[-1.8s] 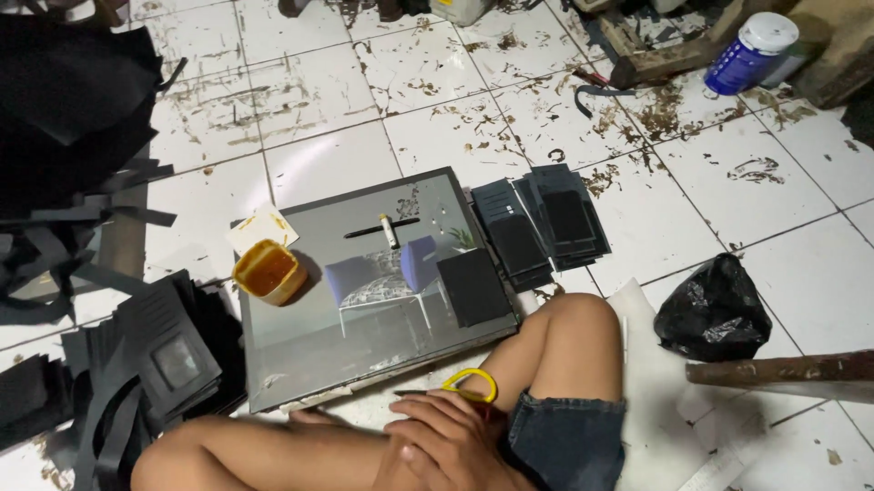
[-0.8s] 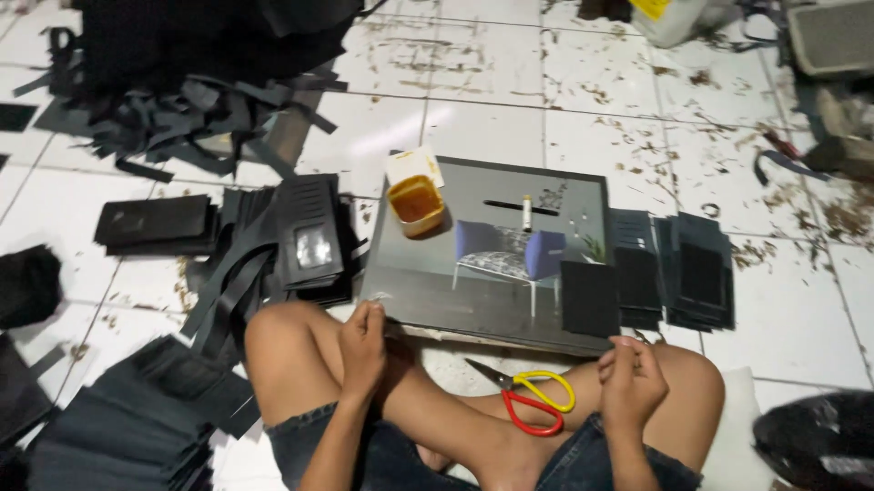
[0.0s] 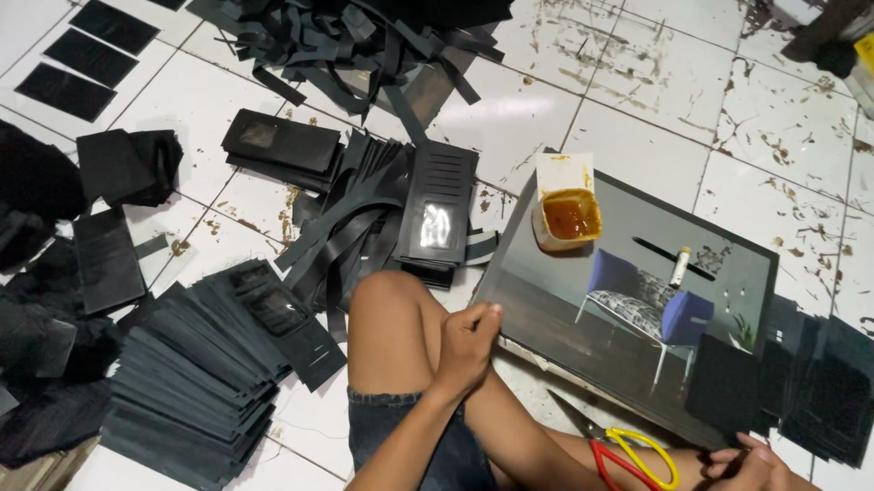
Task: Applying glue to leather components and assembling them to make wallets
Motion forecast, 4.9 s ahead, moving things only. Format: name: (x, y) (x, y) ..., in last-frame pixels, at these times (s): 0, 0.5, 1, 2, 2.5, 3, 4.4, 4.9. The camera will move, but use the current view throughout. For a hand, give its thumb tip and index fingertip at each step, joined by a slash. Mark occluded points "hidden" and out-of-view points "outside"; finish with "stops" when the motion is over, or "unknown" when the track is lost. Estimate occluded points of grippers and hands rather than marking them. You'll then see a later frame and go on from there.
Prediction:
leather wallet panel with card slots and clear window: (438, 202) (438, 202) (438, 202) (438, 202) (432, 199) (430, 201) (491, 325) (597, 370)
left hand: (498, 310)/(486, 338) (488, 299)/(494, 318) (491, 295)/(487, 321) (487, 264)/(481, 269) (455, 253)/(429, 221) (436, 238)/(422, 218) (433, 319)/(455, 313) (544, 379)/(552, 372)
right hand: (770, 451)/(747, 437) (750, 439)/(740, 436) (668, 426)/(663, 408) (499, 344)/(527, 301) (497, 347)/(525, 302) (496, 347)/(525, 302) (580, 369)/(556, 346) (623, 411)/(636, 382)

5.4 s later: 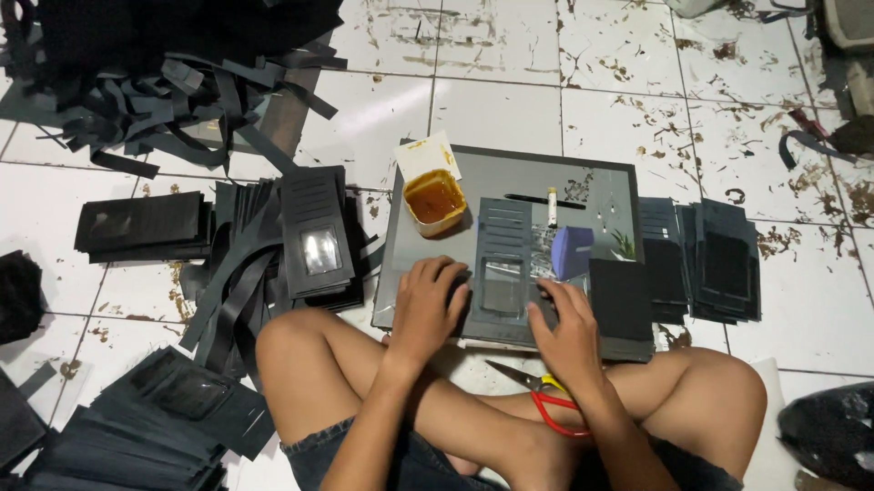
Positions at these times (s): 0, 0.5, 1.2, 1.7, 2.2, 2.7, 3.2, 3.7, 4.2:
leather wallet panel with card slots and clear window: (503, 266) (511, 267) (515, 275) (511, 278) (512, 281) (511, 293) (493, 279) (483, 290) (480, 302)
small white glue applicator stick: (552, 206) (552, 206) (552, 206) (552, 206) (552, 206) (551, 225) (556, 212) (436, 223) (435, 216)
left hand: (467, 291)/(466, 270) (491, 300)/(488, 273) (490, 302)/(488, 276) (490, 305)/(485, 275) (485, 302)/(484, 277) (484, 314)/(484, 286) (476, 309)/(474, 277) (473, 309)/(461, 283) (464, 299)/(462, 276)
right hand: (531, 308)/(537, 284) (518, 310)/(533, 282) (520, 327)/(534, 281) (522, 324)/(532, 285) (533, 324)/(537, 295) (549, 242)/(572, 234) (553, 228)/(554, 220) (433, 219)/(434, 213) (429, 202)/(434, 200)

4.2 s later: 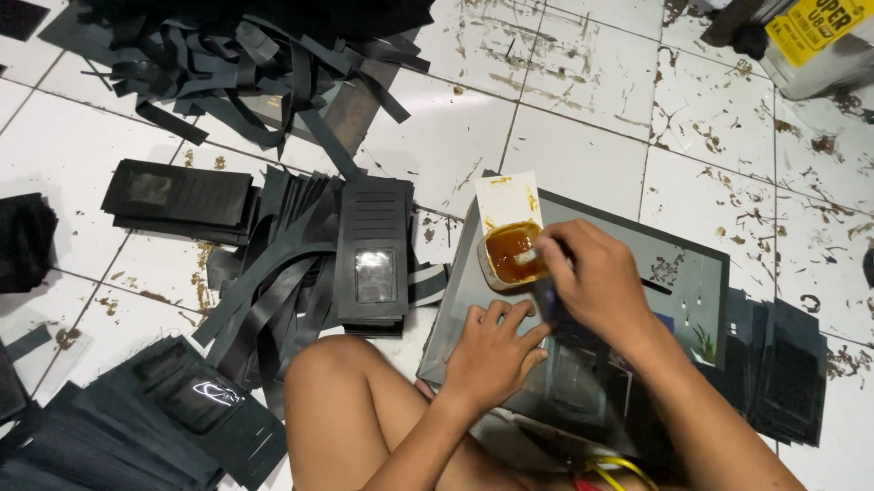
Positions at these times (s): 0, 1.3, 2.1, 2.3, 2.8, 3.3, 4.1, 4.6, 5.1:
leather wallet panel with card slots and clear window: (579, 368) (583, 343) (582, 339) (576, 339) (577, 335) (581, 343) (580, 341) (576, 372) (572, 367)
small white glue applicator stick: (531, 254) (642, 344) (604, 327) (584, 325) (573, 334) (567, 382) (597, 379) (521, 252) (528, 248)
right hand: (542, 246)/(544, 242) (656, 350)/(656, 343) (606, 331)/(607, 331) (588, 327)/(587, 327) (577, 337)/(577, 335) (570, 389)/(569, 382) (620, 386)/(612, 372) (519, 253)/(525, 247) (527, 247)/(534, 243)

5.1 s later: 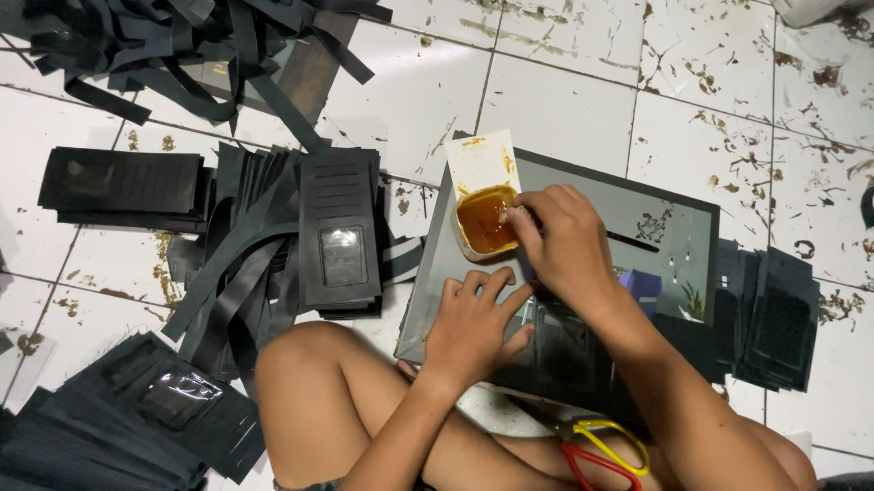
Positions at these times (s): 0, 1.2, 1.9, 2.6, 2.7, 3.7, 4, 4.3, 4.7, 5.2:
leather wallet panel with card slots and clear window: (560, 331) (570, 303) (570, 302) (569, 303) (568, 304) (566, 302) (565, 301) (564, 301) (565, 300) (557, 323)
small white glue applicator stick: (511, 213) (627, 298) (614, 300) (607, 376) (607, 379) (566, 373) (549, 365) (557, 385) (595, 295) (495, 203)
right hand: (511, 211)/(518, 205) (649, 293)/(647, 282) (618, 296)/(620, 293) (612, 373)/(609, 371) (611, 376)/(610, 372) (579, 379)/(579, 373) (551, 366)/(554, 364) (572, 379)/(573, 377) (615, 308)/(617, 293) (495, 202)/(503, 197)

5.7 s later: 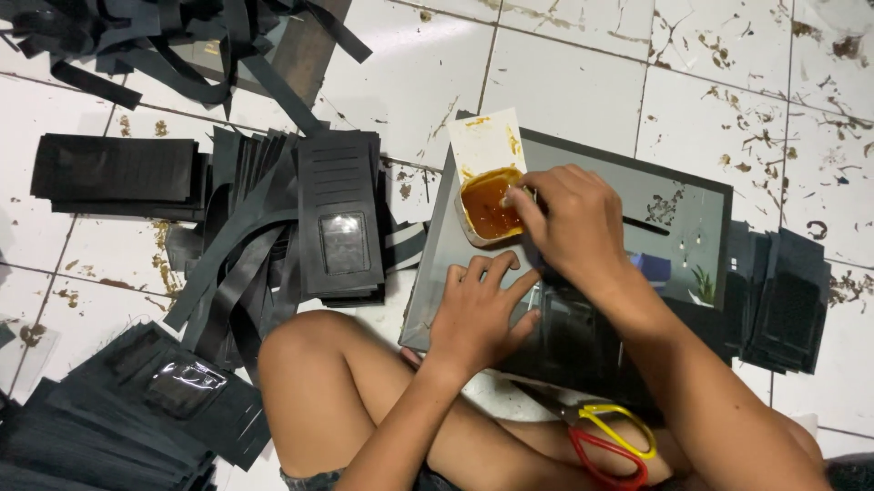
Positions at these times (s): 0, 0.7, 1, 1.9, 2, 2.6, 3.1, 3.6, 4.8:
leather wallet panel with card slots and clear window: (569, 321) (583, 310) (585, 302) (585, 301) (586, 299) (586, 299) (586, 299) (585, 298) (590, 303)
small white glue applicator stick: (511, 198) (565, 276) (618, 338) (601, 369) (595, 374) (615, 372) (609, 367) (617, 378) (663, 247)
left hand: (534, 316)/(537, 275) (541, 314)/(545, 273) (544, 317)/(549, 277) (547, 316)/(553, 276) (547, 317)/(552, 276) (547, 315)/(553, 275) (548, 314)/(552, 275) (547, 316)/(549, 275) (550, 318)/(552, 288)
right hand: (512, 193)/(523, 189) (598, 254)/(597, 249) (640, 331)/(636, 323) (608, 369)/(605, 364) (602, 373)/(599, 369) (624, 371)/(624, 367) (617, 368)/(616, 365) (627, 379)/(627, 379) (651, 261)/(664, 257)

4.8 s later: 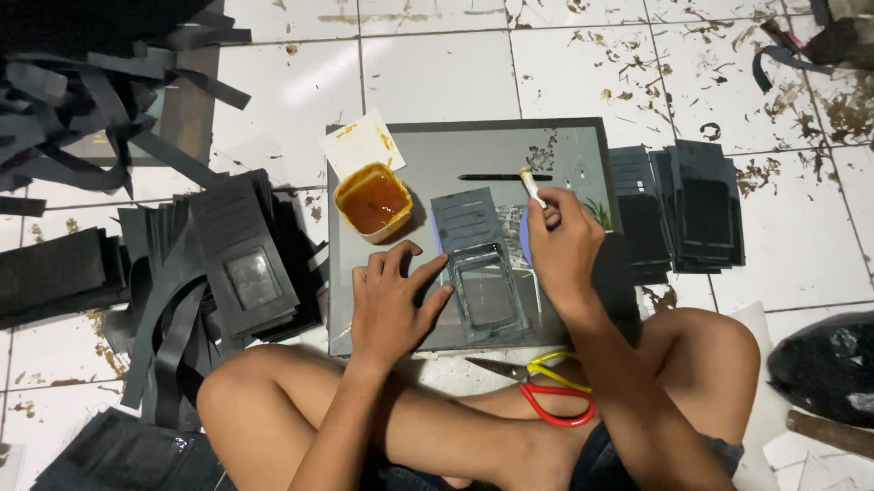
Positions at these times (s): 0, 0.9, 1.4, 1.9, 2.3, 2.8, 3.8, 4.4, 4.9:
single black rectangular lining piece: hidden hidden hidden hidden (613, 279) (604, 276) (609, 295) (587, 347) (536, 382)
stack of black rectangular lining pieces: (615, 273) (615, 273) (599, 274) (588, 272) (603, 267) (600, 261) (599, 264) (635, 293) (635, 293)
left hand: (450, 289)/(446, 261) (444, 291)/(438, 248) (437, 289)/(432, 248) (503, 339)/(514, 318) (615, 317)/(606, 309) (610, 298)/(605, 307) (609, 301)/(607, 310) (587, 356)/(580, 358) (501, 394)/(500, 383)
right hand: (532, 206)/(538, 199) (528, 269)/(526, 255) (593, 313)/(597, 296) (612, 301)/(632, 288) (625, 306)/(639, 303) (612, 312)/(613, 301) (614, 314)/(632, 283) (622, 352)/(597, 319) (554, 377)/(539, 363)

